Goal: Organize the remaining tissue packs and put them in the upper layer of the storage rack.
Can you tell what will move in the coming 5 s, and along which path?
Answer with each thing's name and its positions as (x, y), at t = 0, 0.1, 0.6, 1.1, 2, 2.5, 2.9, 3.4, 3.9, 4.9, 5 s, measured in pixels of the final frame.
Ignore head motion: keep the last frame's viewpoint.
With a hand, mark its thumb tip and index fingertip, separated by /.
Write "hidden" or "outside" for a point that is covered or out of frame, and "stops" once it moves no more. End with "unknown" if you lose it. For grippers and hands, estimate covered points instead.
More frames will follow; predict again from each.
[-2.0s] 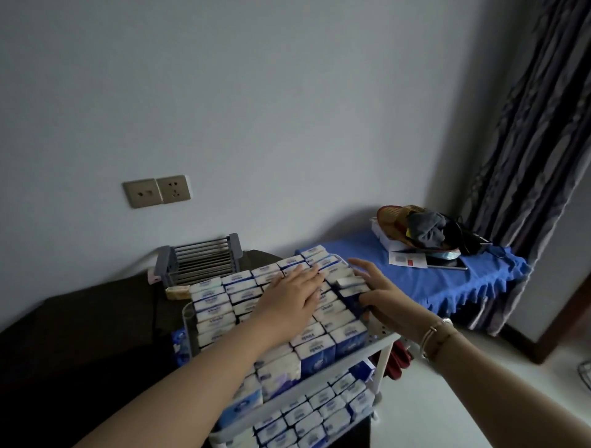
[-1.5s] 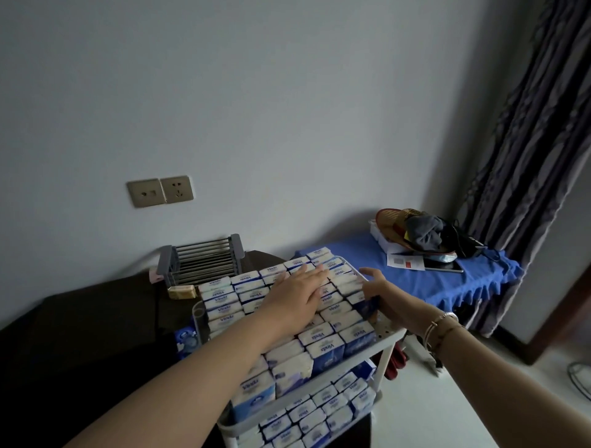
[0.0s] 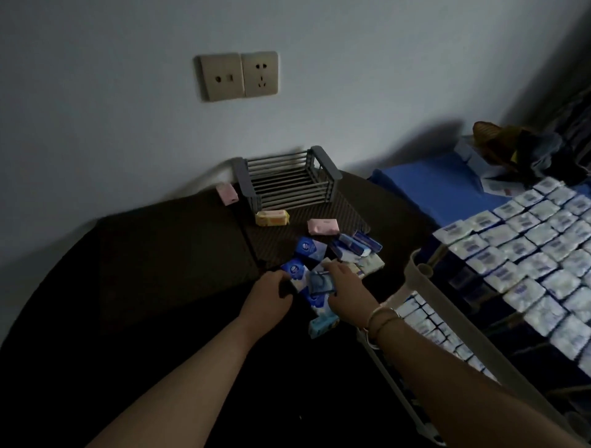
dark teal tissue pack: (320, 283) (319, 282) (330, 291) (393, 362) (379, 346) hidden hidden hidden hidden hidden hidden
turquoise cartoon tissue pack: (323, 324) (323, 324) (323, 323) (353, 361) (353, 373) (370, 373) (389, 357) (388, 354) hidden hidden hidden
blue and white tissue pack: (318, 301) (318, 301) (318, 301) (318, 301) (318, 301) (318, 301) (318, 301) (318, 301) (318, 301) (306, 325) (299, 337)
blue and white tissue pack: hidden hidden (328, 273) (328, 273) (328, 273) (328, 273) (328, 273) (328, 273) (328, 273) (319, 284) (317, 284)
left hand: (289, 297)/(289, 281) (302, 304)/(295, 295) (322, 324)/(321, 318) (344, 357)/(339, 332) (342, 377)/(347, 358) (357, 371)/(369, 354) (350, 372)/(385, 344) (348, 367)/(383, 345) (244, 325)/(266, 305) (310, 325)/(296, 293) (302, 339)/(287, 312)
right hand: (333, 294)/(323, 264) (332, 293)/(317, 261) (318, 301)/(334, 284) (389, 362)/(399, 353) (386, 358)/(387, 340) (383, 374)/(379, 350) (414, 385)/(404, 354) (399, 394)/(404, 387) (292, 313)/(297, 279) (318, 288)/(323, 283) (317, 287)/(320, 283)

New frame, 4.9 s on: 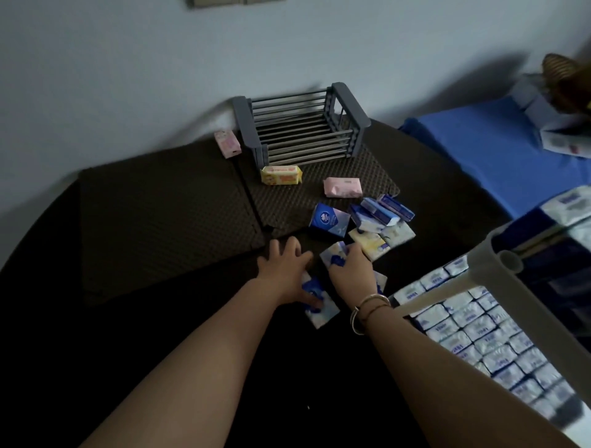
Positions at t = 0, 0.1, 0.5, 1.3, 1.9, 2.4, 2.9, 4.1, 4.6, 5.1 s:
blue and white tissue pack: (319, 303) (310, 315) (292, 350) (426, 157) outside outside outside outside outside outside
blue and white tissue pack: (335, 257) (332, 258) (332, 341) hidden outside outside outside outside outside outside
left hand: (323, 305)/(308, 267) (314, 321)/(297, 288) (288, 377)/(286, 352) outside/(584, 179) unknown
right hand: (334, 263)/(341, 257) (333, 263)/(337, 257) (332, 345)/(336, 323) unknown

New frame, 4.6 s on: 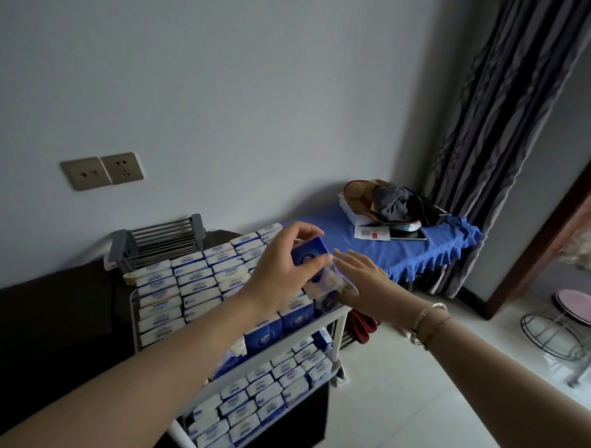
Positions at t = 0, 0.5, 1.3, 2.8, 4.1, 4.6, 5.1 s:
blue and white tissue pack: (317, 267) (337, 294) hidden hidden hidden hidden hidden
blue and lilac tissue pack: hidden hidden hidden (155, 302) outside (222, 341) (219, 347)
pair of blue tissue packs: hidden hidden hidden (189, 298) outside (279, 328) (246, 326)
left hand: (330, 254)/(322, 232) (340, 298)/(339, 266) (308, 312)/(293, 253) (145, 307)/(157, 283) (25, 357)/(10, 297) (240, 352)/(217, 316) (224, 372)/(222, 324)
right hand: (334, 293)/(322, 250) (371, 291)/(331, 275) (358, 293)/(339, 258) (182, 308)/(199, 286) outside/(37, 288) (277, 345)/(271, 306) (244, 338)/(225, 294)

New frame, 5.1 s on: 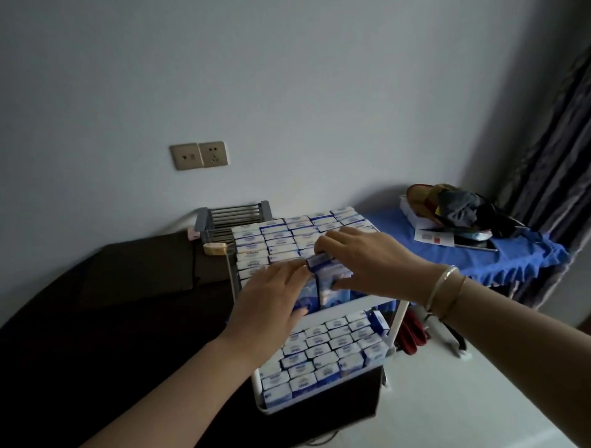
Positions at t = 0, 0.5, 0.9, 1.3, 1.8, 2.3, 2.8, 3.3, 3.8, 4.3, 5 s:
pair of blue tissue packs: (331, 279) (350, 244) (385, 270) (362, 280) (333, 289) hidden hidden hidden hidden hidden hidden
yellow tissue pack: (215, 248) (215, 248) (215, 248) (215, 248) (215, 248) (215, 248) (215, 248) (215, 248) (207, 255) (153, 253) (138, 260)
pink tissue pack: (250, 258) (250, 258) (250, 258) (250, 258) (250, 258) (250, 258) (250, 258) (250, 258) (224, 248) (180, 242) (175, 239)
pink patterned tissue pack: (193, 234) (193, 234) (193, 234) (193, 234) (193, 234) (193, 234) (193, 234) (193, 234) (193, 234) (193, 234) (175, 231)
left hand: (307, 316)/(309, 275) (344, 290)/(333, 255) (343, 285)/(339, 248) (345, 286)/(340, 251) (304, 265)/(307, 245) (102, 271)/(116, 262) (124, 266)/(134, 259) (202, 248)/(209, 233) (197, 259)/(202, 249) (154, 260)/(148, 252) (134, 263)/(137, 257)
right hand: (328, 289)/(315, 250) (350, 258)/(343, 229) (387, 274)/(361, 259) (376, 288)/(346, 265) (343, 261)/(319, 219) (143, 262)/(144, 246) (193, 273)/(204, 261) (244, 259)/(250, 243) (216, 253)/(227, 244) (179, 245)/(179, 235) (169, 237)/(171, 236)

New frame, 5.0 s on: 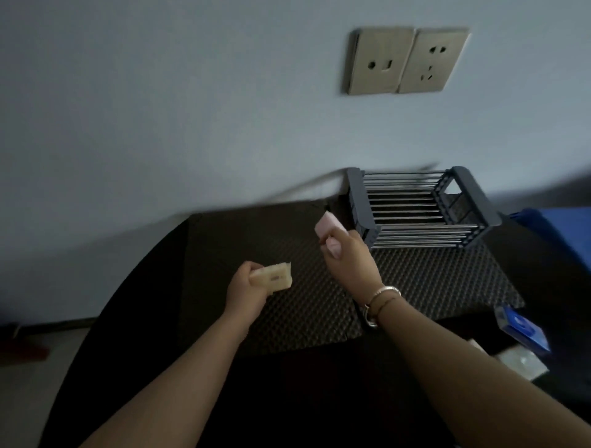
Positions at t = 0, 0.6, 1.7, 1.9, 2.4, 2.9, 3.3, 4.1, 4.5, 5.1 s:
yellow tissue pack: (272, 277) outside outside outside outside outside outside outside stops
pink patterned tissue pack: (328, 226) hidden hidden outside outside hidden hidden hidden outside outside
blue and white tissue pack: (477, 435) (477, 435) (477, 435) (477, 435) (477, 435) (477, 435) (477, 435) (477, 435) (477, 435) (474, 416)

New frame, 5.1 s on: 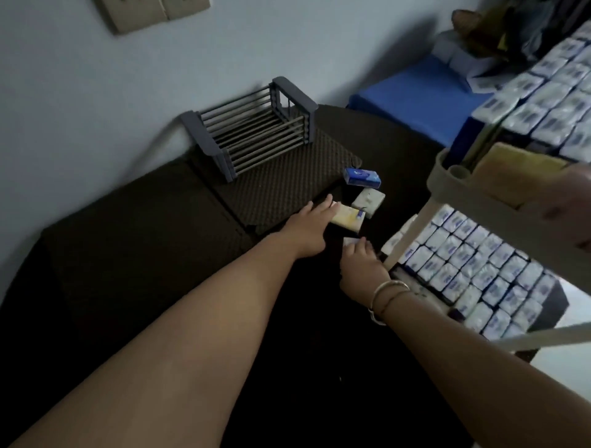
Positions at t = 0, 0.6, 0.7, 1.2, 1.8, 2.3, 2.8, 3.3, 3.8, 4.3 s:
cream tissue pack with blue logo: (347, 217) (324, 262) (320, 276) (359, 167) outside outside hidden hidden hidden hidden
blue and white tissue pack: (350, 248) (345, 291) (350, 299) (431, 217) outside outside hidden hidden hidden hidden
left hand: (318, 236)/(337, 201) (322, 258)/(321, 239) (320, 275)/(319, 264) (373, 172)/(359, 127) outside outside outside outside outside (275, 169)/(297, 169)
right hand: (343, 263)/(355, 235) (333, 310)/(354, 274) (334, 319)/(359, 275) (403, 258)/(460, 198) outside outside outside outside outside (361, 212)/(345, 189)

